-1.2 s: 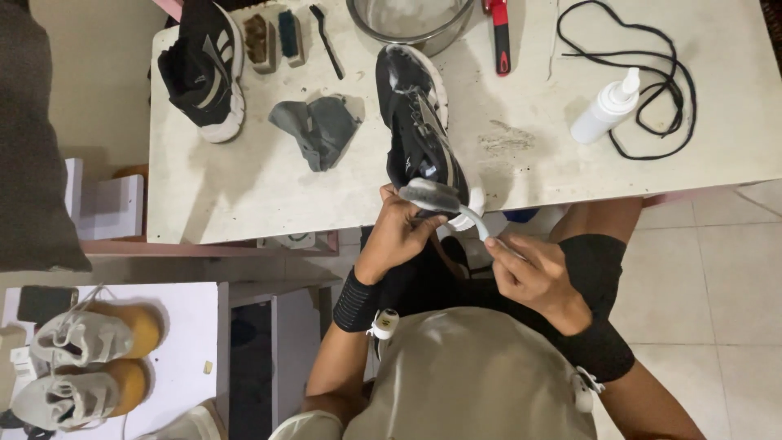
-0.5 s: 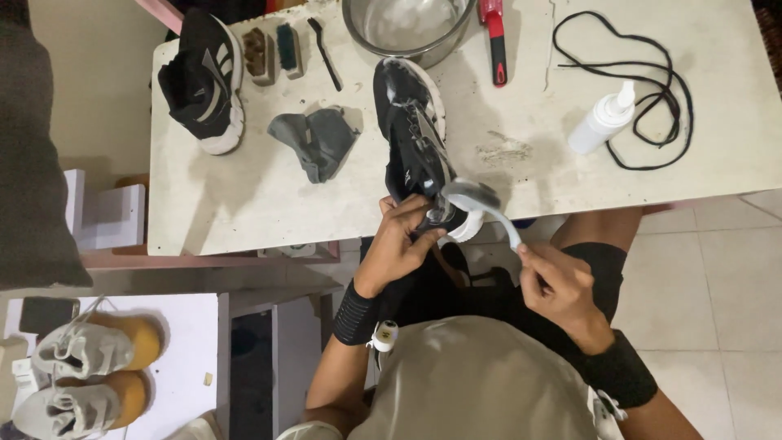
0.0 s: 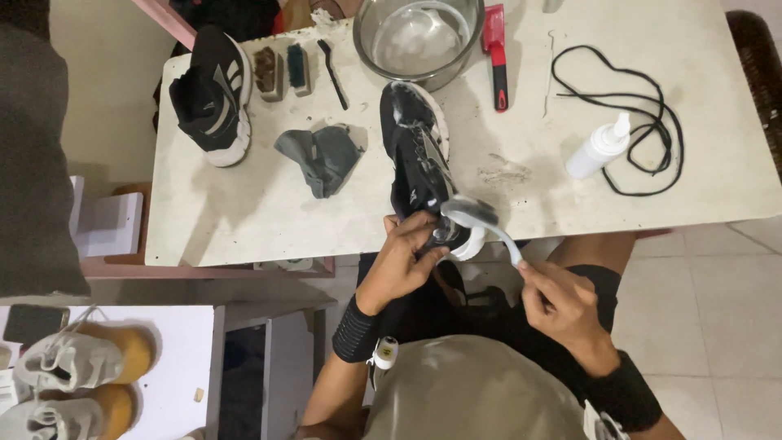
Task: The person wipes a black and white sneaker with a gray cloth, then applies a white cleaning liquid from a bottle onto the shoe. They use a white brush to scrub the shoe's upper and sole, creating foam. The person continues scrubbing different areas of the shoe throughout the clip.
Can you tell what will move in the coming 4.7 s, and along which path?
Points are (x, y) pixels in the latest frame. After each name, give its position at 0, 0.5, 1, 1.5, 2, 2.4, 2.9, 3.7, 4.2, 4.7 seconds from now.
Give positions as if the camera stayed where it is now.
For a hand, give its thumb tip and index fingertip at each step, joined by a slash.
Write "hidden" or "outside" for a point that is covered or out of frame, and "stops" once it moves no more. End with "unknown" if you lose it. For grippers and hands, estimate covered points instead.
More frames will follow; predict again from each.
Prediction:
black and white sneaker: (423, 169) (420, 167) (420, 165) (419, 164) (422, 162) (418, 163) (418, 165) (413, 169) (407, 167) (404, 169)
white long-handled scrub brush: (495, 229) (491, 222) (484, 205) (477, 192) (476, 191) (474, 191) (475, 203) (492, 220) (478, 205) (470, 201)
left hand: (447, 251)/(442, 248) (445, 250)/(440, 242) (447, 251)/(442, 245) (445, 249)/(439, 242) (444, 248)/(445, 242) (442, 245)/(445, 234) (444, 244)/(447, 232) (439, 249)/(436, 230) (433, 252)/(436, 236) (426, 254)/(431, 239)
right hand: (534, 272)/(517, 266) (531, 261)/(512, 254) (528, 248)/(509, 241) (531, 233)/(513, 229) (525, 230)/(504, 223) (512, 234)/(496, 225) (510, 244)/(497, 237) (528, 273)/(517, 255) (514, 254)/(498, 239) (516, 247)/(492, 236)

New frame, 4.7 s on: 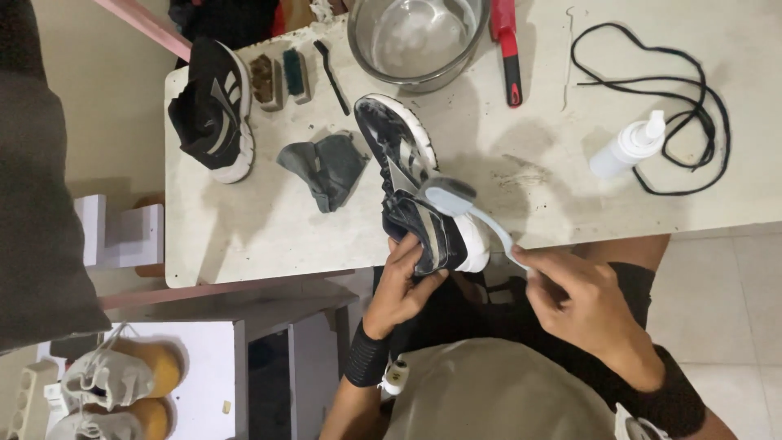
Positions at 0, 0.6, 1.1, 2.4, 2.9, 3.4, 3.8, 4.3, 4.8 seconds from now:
white long-handled scrub brush: (485, 220) (465, 208) (445, 196) (446, 162) (446, 177) (469, 210) (481, 227) (504, 248) (503, 248)
left hand: (441, 270)/(445, 257) (443, 269)/(443, 261) (445, 269)/(449, 255) (442, 271)/(444, 260) (444, 273)/(443, 266) (448, 272)/(447, 263) (451, 265)/(453, 255) (459, 263)/(463, 250) (459, 265)/(463, 242)
right hand: (537, 269)/(509, 259) (542, 257)/(502, 238) (516, 233)/(484, 231) (489, 210)/(463, 200) (491, 224)/(467, 214) (513, 262)/(486, 245) (521, 284)/(500, 270) (541, 298)/(521, 291) (538, 297)/(520, 289)

